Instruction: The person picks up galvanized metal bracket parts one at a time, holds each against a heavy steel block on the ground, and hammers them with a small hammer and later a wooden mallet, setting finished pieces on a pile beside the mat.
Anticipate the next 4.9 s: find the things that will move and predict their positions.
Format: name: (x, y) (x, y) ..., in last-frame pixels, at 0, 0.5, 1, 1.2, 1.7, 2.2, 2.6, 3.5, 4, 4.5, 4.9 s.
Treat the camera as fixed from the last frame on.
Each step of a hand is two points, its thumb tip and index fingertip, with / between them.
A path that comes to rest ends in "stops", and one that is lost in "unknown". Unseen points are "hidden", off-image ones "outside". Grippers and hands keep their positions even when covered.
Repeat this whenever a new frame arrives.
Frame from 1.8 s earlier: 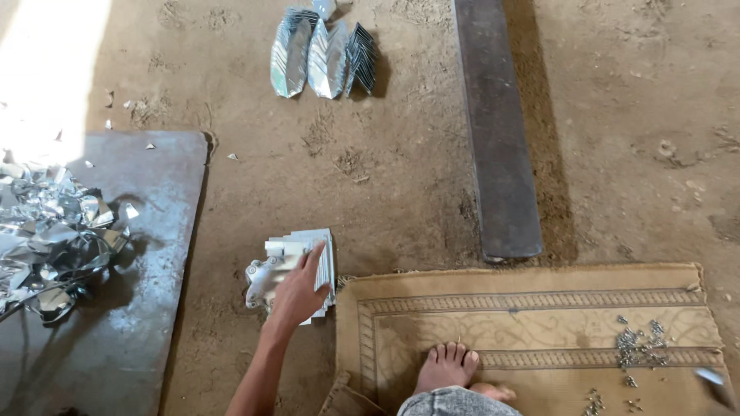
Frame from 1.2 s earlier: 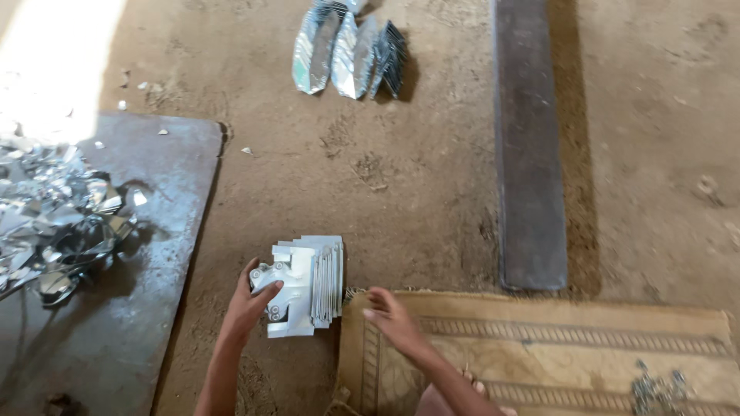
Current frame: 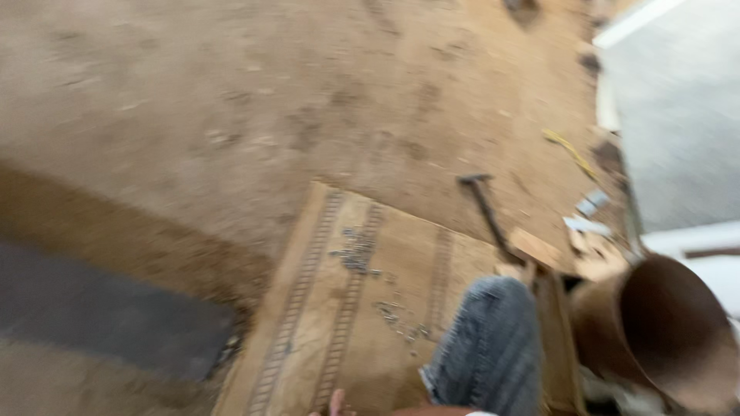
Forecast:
wooden mallet: (535, 254) (571, 255) (579, 249) (526, 231) (386, 182) (224, 243) (232, 241) (340, 235) (294, 246) (219, 243) (207, 230)
galvanized metal bracket: hidden hidden hidden outside (54, 390) (126, 330) (153, 331) (160, 322) (162, 322) (157, 318) (154, 318)
right hand: outside (557, 312)/(557, 304) (388, 291)/(381, 284) (279, 367)/(272, 358) (208, 357)/(213, 346) (297, 301)/(302, 285) (304, 304)/(311, 296) (340, 313)/(346, 303) (336, 314)/(343, 305) (288, 299)/(300, 296) (293, 299)/(304, 296)

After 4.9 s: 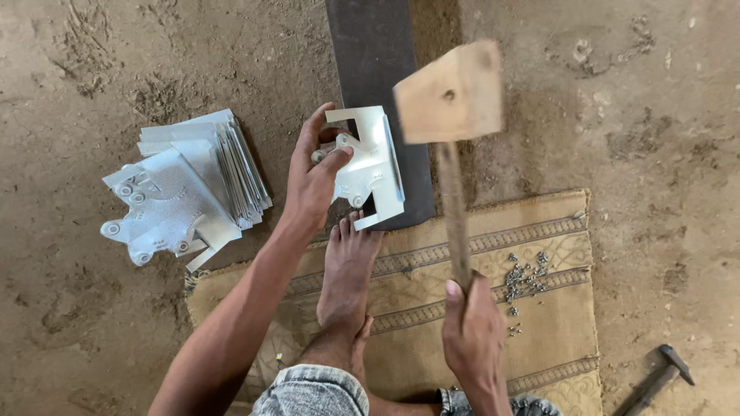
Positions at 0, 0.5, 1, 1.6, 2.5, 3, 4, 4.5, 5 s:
wooden mallet: (447, 118) (480, 205) (490, 205) (431, 107) (447, 177) (460, 242) (422, 114) (446, 160) (449, 162)
galvanized metal bracket: (367, 168) (365, 170) (364, 169) (364, 168) (358, 167) (355, 167) (350, 167) (252, 76) (252, 76)
galvanized metal bracket: (169, 208) (169, 208) (169, 208) (169, 208) (169, 208) (169, 208) (169, 208) (169, 208) (176, 188)
left hand: (347, 154)/(332, 106) (346, 153)/(331, 107) (344, 155)/(331, 113) (343, 155)/(331, 113) (333, 159)/(317, 117) (331, 161)/(314, 118) (325, 150)/(306, 113) (151, 201)/(61, 135) (140, 213)/(125, 184)
right hand: (452, 292)/(457, 295) (452, 328)/(461, 328) (455, 337)/(460, 332) (447, 279)/(452, 277) (454, 335)/(466, 328) (450, 339)/(465, 332) (454, 270)/(466, 276) (441, 289)/(454, 282) (438, 289)/(451, 283)

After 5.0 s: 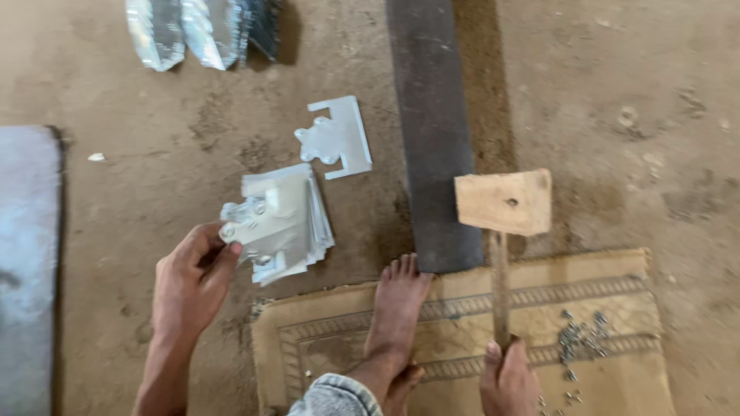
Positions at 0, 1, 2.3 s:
wooden mallet: (502, 217) (518, 192) (522, 200)
galvanized metal bracket: (269, 225) (418, 216) (417, 220)
left hand: (244, 243)/(235, 220) (403, 200)/(400, 160) (399, 204)/(398, 166)

